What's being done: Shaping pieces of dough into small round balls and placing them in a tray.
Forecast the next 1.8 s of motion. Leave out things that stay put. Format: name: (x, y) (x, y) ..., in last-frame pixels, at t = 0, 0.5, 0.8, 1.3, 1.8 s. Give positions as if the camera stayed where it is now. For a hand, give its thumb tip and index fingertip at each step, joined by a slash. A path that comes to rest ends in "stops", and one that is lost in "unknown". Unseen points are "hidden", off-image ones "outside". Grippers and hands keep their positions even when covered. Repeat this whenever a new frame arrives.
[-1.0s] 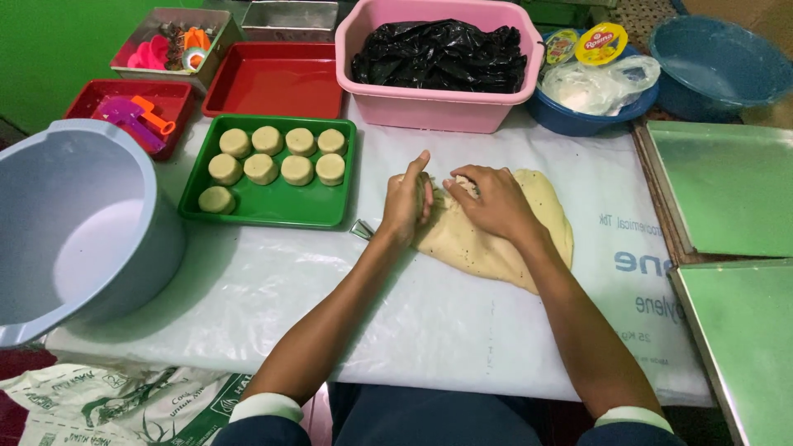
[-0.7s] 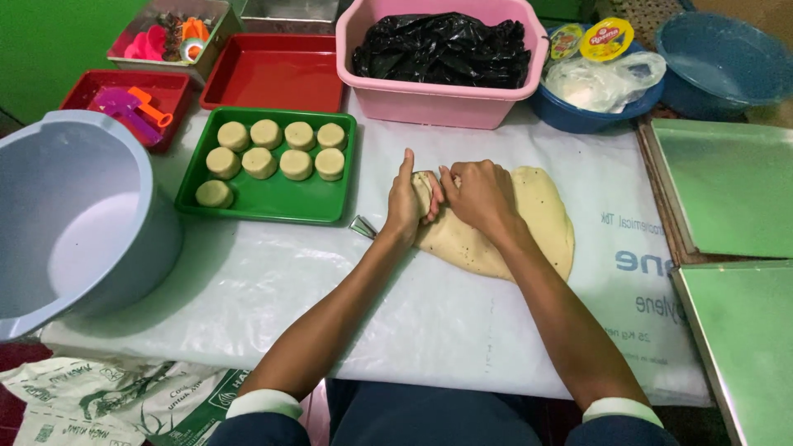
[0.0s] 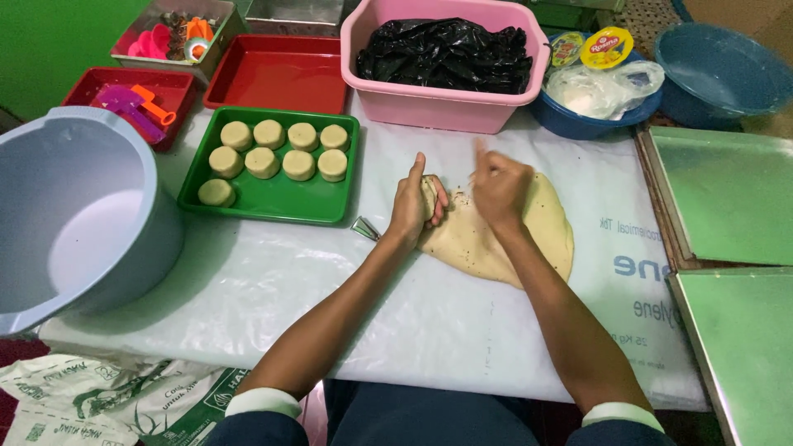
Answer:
small ragged piece of dough: (468, 168) (476, 154) (453, 180) (452, 191) (447, 183)
left hand: (418, 156)/(445, 201) (425, 149)/(454, 168) (442, 157)/(461, 181) (454, 161)/(454, 206) (437, 160)/(448, 203)
right hand: (478, 147)/(482, 179) (474, 156)/(478, 138) (447, 186)/(447, 169) (446, 194)/(450, 182) (439, 187)/(443, 172)

